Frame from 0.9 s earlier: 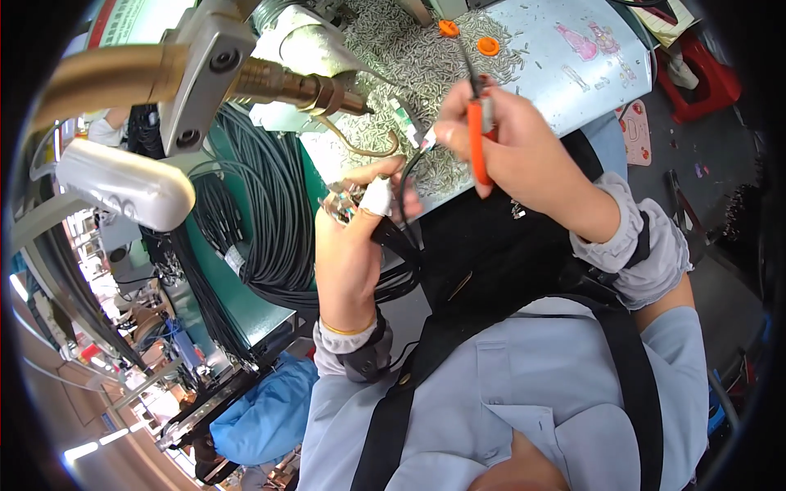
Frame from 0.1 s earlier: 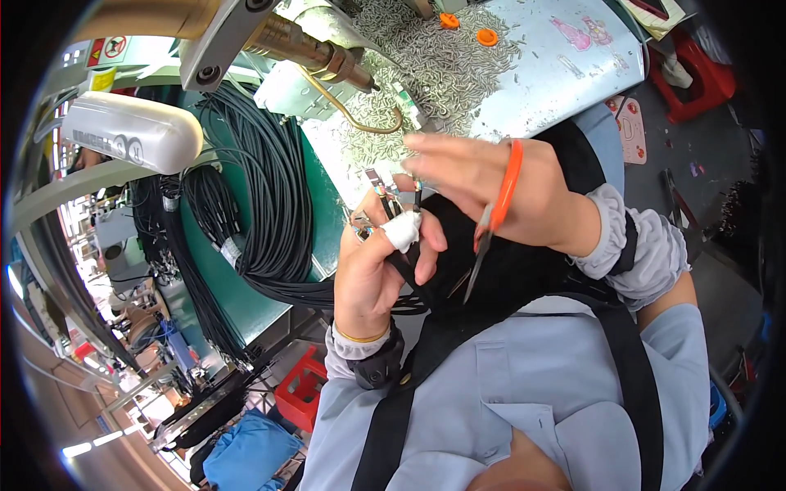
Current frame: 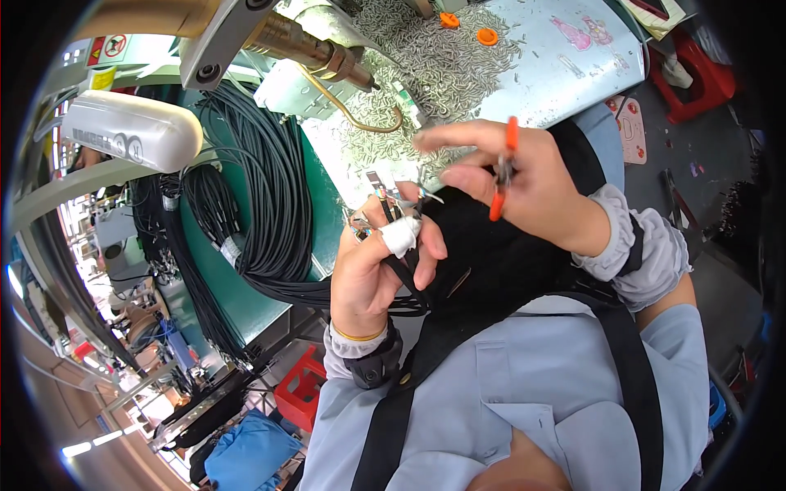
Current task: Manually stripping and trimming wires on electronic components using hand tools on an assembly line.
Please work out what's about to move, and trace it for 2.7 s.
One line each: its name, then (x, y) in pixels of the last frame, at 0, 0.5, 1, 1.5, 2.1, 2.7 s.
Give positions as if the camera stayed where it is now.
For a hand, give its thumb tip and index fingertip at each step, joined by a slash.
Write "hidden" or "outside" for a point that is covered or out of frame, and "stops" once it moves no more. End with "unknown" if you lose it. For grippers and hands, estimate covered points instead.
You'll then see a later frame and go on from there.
orange-handled scissors: (505, 172) (466, 163) (485, 222) (480, 178) (462, 206) (425, 86)
bunch of black cables with metal connectors: (395, 260) (398, 236) (376, 224) (378, 240) (363, 218) (379, 195)
left hand: (402, 226)/(417, 194) (417, 211)/(418, 197) (418, 215)/(409, 196) (421, 209)/(404, 187) (402, 196)/(392, 178) (373, 118)/(375, 117)
right hand: (444, 180)/(435, 156) (432, 175)/(454, 195) (456, 199)/(444, 178) (442, 188)/(439, 188) (447, 218)/(483, 211) (415, 101)/(428, 105)

